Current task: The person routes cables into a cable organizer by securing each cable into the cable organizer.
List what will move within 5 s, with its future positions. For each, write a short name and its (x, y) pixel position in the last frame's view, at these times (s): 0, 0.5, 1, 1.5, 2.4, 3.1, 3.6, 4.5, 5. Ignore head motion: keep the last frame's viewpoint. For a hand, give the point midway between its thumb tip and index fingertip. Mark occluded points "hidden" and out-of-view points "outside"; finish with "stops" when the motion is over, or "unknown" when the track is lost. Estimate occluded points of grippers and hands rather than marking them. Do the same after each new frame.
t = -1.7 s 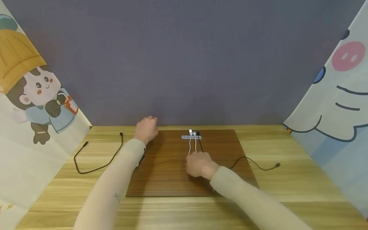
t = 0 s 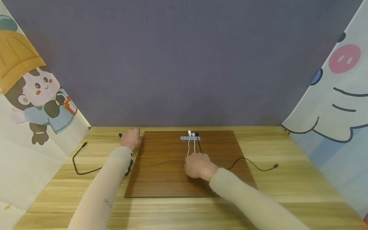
short black cable: hidden hidden hidden hidden (172, 153) (181, 147) (181, 144) (185, 147) (186, 149)
left hand: (138, 138) (143, 138) (153, 136) (168, 133) (183, 130) (187, 124) (186, 119) (187, 124) (188, 129)
right hand: (189, 169) (189, 170) (186, 169) (184, 167) (176, 161) (182, 162) (184, 165) (188, 165) (189, 166)

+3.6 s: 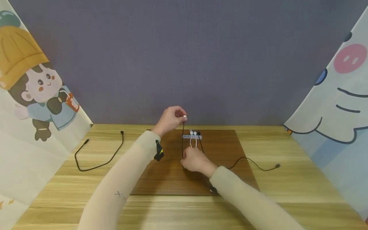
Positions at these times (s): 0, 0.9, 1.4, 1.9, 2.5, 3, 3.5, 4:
short black cable: (183, 143) (187, 146) (188, 147) stops
left hand: (188, 117) (189, 123) (190, 128) (190, 129) (190, 130) (187, 129) (175, 127) (160, 128)

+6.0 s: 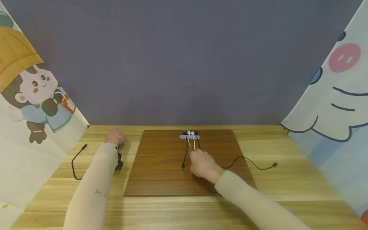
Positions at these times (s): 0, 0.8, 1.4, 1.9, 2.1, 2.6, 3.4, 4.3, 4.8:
long black cable: (78, 179) (75, 181) (117, 169) (129, 170) (142, 159) (152, 159) (160, 164) (165, 174) (169, 177)
left hand: (123, 141) (123, 137) (137, 135) (156, 131) (161, 129) (170, 124) (178, 117) (182, 119) (184, 124)
right hand: (195, 166) (196, 164) (194, 163) (184, 160) (180, 156) (171, 145) (170, 146) (179, 157) (184, 161)

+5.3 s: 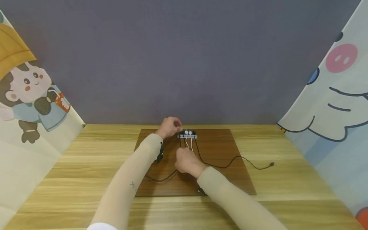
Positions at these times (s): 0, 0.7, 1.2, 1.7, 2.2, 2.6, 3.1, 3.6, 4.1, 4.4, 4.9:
left hand: (183, 128) (184, 130) (184, 130) (184, 130) (184, 129) (184, 129) (185, 129) (183, 130) (183, 131) (182, 129) (179, 136)
right hand: (180, 165) (179, 167) (179, 167) (178, 167) (178, 165) (179, 166) (179, 167) (178, 168) (177, 170) (179, 169) (192, 161)

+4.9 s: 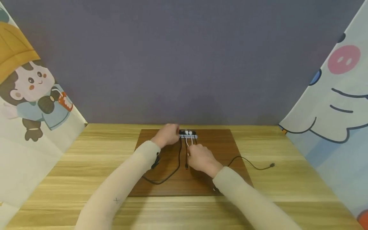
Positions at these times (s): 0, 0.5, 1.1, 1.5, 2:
left hand: (180, 136) (185, 157) (182, 157) (180, 156) unknown

